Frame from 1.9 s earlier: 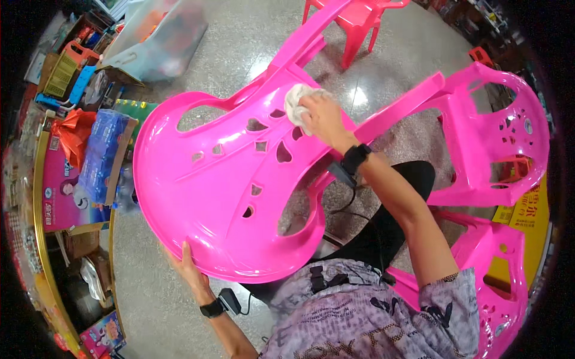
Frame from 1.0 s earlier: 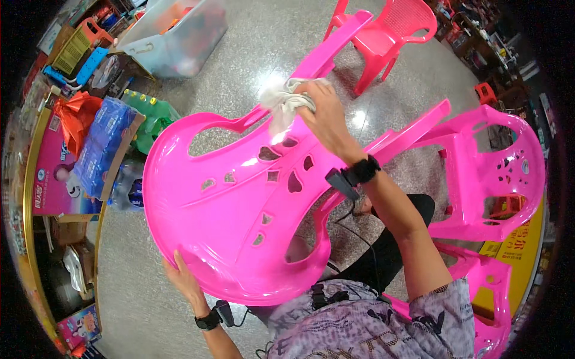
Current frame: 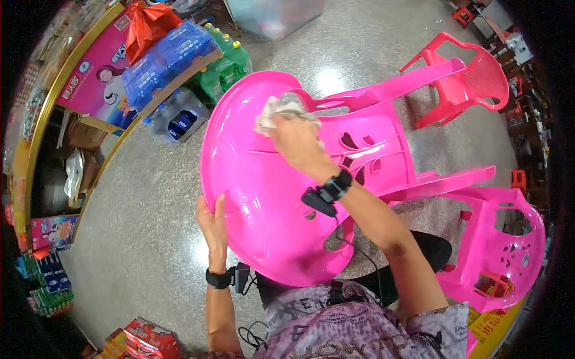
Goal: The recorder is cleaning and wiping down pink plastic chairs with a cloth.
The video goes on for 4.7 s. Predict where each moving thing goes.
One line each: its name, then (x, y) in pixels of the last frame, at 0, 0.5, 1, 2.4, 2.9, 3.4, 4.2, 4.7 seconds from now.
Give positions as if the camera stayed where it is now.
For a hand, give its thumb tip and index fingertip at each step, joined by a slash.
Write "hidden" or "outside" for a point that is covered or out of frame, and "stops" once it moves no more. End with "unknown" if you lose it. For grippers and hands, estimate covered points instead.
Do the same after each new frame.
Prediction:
pink plastic chair: (337, 157) (325, 167) (321, 176) (340, 145) (331, 158) (304, 164) (322, 165) (321, 174)
off-white cleaning cloth: (280, 114) (240, 179) (327, 149) (252, 213) (230, 180) (260, 92) (204, 175) (242, 235)
left hand: (218, 197)/(217, 195) (212, 195)/(213, 189) (213, 187)/(215, 182) (204, 183)/(200, 174) (215, 192)/(218, 190) (232, 200)/(227, 199) (215, 197)/(218, 190) (208, 193)/(213, 190)
right hand: (274, 131)/(276, 125) (247, 207)/(237, 201) (338, 166)/(337, 150) (249, 233)/(239, 215) (231, 183)/(221, 176) (266, 83)/(266, 73) (219, 184)/(204, 163) (263, 264)/(246, 253)

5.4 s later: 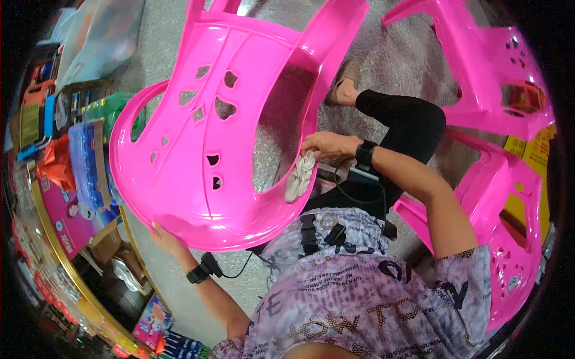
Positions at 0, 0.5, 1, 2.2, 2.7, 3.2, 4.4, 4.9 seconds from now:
pink plastic chair: (220, 108) (221, 110) (222, 91) (229, 86) (213, 125) (210, 121) (216, 81) (232, 48)
off-white cleaning cloth: (301, 175) hidden hidden (218, 112) (216, 89) (272, 39) (321, 59) (299, 82)
left hand: (152, 221)/(152, 217) (157, 226)/(155, 225) (159, 222)/(155, 220) (161, 212)/(160, 207) (163, 212)/(166, 208) (128, 190)/(134, 183) (78, 116)/(90, 117) (32, 162)/(46, 158)
right hand: (313, 159)/(300, 153) (306, 135)/(307, 127) (308, 141)/(304, 136) (219, 109)/(208, 100) (224, 71)/(212, 59) (297, 39)/(288, 23) (343, 73)/(344, 53) (308, 87)/(313, 73)

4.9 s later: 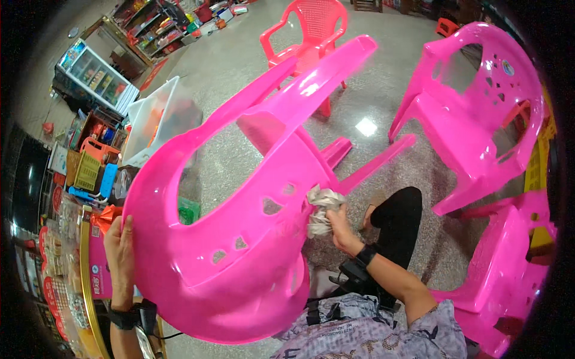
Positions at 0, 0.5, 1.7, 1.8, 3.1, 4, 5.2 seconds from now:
pink plastic chair: (270, 188) (272, 180) (285, 189) (286, 187) (281, 179) (284, 176) (284, 181)
off-white cleaning cloth: (322, 208) (298, 216) (220, 245) (222, 239) (226, 153) (222, 164) (256, 125)
left hand: (127, 216)/(137, 220) (136, 240)/(139, 239) (207, 287)/(204, 275) (209, 288)/(205, 276) (215, 252)/(211, 242) (213, 246)/(209, 237) (209, 247)/(204, 237)
right hand: (328, 212)/(332, 199) (299, 214)/(301, 203) (225, 237)/(218, 229) (225, 230)/(219, 220) (229, 139)/(228, 136) (223, 183)/(221, 179) (275, 138)/(278, 135)

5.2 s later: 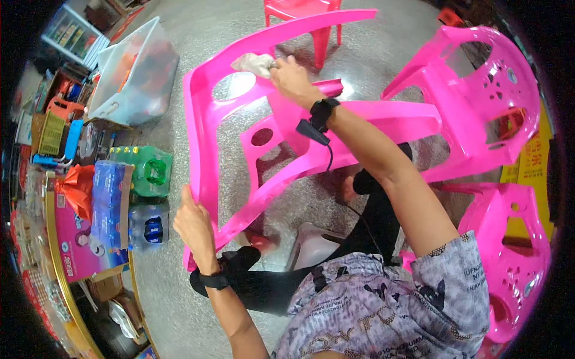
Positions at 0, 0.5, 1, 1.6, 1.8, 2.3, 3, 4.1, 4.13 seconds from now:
pink plastic chair: (287, 126) (306, 134) (303, 120) (299, 121) (301, 116) (306, 124) (307, 122) (290, 131) (289, 131)
off-white cleaning cloth: (254, 64) (298, 100) (423, 100) (333, 120) (306, 146) (394, 130) (404, 129) (289, 169) (283, 173)
left hand: (194, 203)/(188, 191) (186, 198)/(181, 187) (182, 201)/(177, 189) (187, 195)/(181, 184) (188, 195)/(181, 184) (188, 192)/(181, 183) (186, 196)/(180, 184) (192, 194)/(186, 185) (192, 194)/(186, 185)
right hand: (274, 79)/(277, 77) (321, 114)/(322, 105) (420, 108)/(424, 104) (333, 150)/(330, 139) (324, 151)/(319, 144) (420, 135)/(418, 125) (421, 139)/(424, 129) (304, 177)/(306, 162) (298, 180)/(299, 165)

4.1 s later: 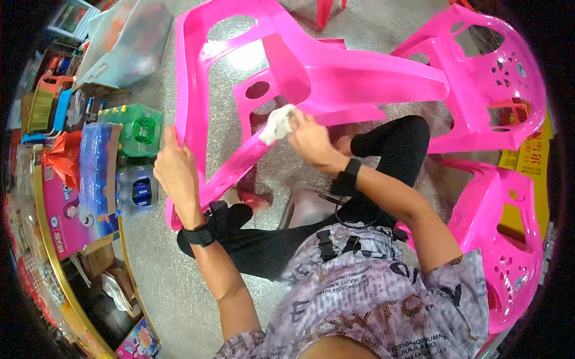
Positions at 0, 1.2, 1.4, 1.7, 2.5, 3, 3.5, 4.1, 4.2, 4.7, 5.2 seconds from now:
pink plastic chair: (287, 76) (290, 73) (290, 65) (291, 61) (295, 72) (285, 76) (252, 123) (245, 117) (245, 115) (240, 97) (229, 100)
off-white cleaning cloth: (279, 125) (288, 56) (289, 98) (336, 91) (342, 131) (331, 122) (313, 56) (312, 74) (315, 77) (315, 85) (294, 82)
left hand: (178, 144)/(172, 135) (179, 156)/(171, 143) (179, 151)/(171, 138) (179, 149)/(171, 138) (199, 220)/(179, 213) (181, 223)/(181, 213) (123, 222)/(134, 224) (169, 243)/(160, 240) (165, 239)/(156, 237) (140, 199)/(142, 195) (157, 216)/(153, 210)
right hand: (294, 133)/(296, 117) (293, 57)/(287, 44) (305, 103)/(298, 94) (369, 101)/(369, 88) (340, 106)/(332, 123) (336, 92)/(327, 101) (308, 33)/(304, 42) (303, 63)/(305, 65) (318, 82)/(320, 76) (311, 86)/(315, 83) (294, 82)/(299, 78)

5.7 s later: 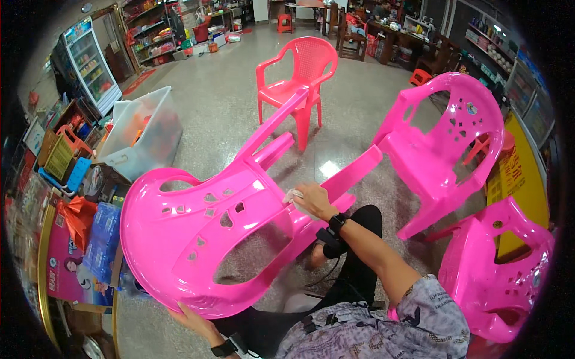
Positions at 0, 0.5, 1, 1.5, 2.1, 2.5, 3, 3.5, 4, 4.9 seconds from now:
off-white cleaning cloth: (294, 197) (310, 191) (173, 253) (222, 234) (288, 201) (359, 172) (357, 165) (330, 191) (364, 155) (381, 177)
left hand: (178, 302)/(166, 300) (180, 285)/(167, 286) (181, 291)/(166, 291) (177, 291)/(163, 292) (171, 294)/(158, 293) (168, 293)/(157, 292) (168, 289)/(153, 287) (166, 293)/(151, 291) (164, 291)/(151, 292) (165, 284)/(151, 282)
right hand: (294, 198)/(298, 194) (305, 187)/(309, 180) (200, 262)/(190, 260) (245, 230)/(238, 227) (295, 204)/(298, 203) (360, 178)/(362, 175) (346, 181)/(344, 172) (303, 218)/(302, 208) (363, 169)/(362, 156) (371, 183)/(373, 181)

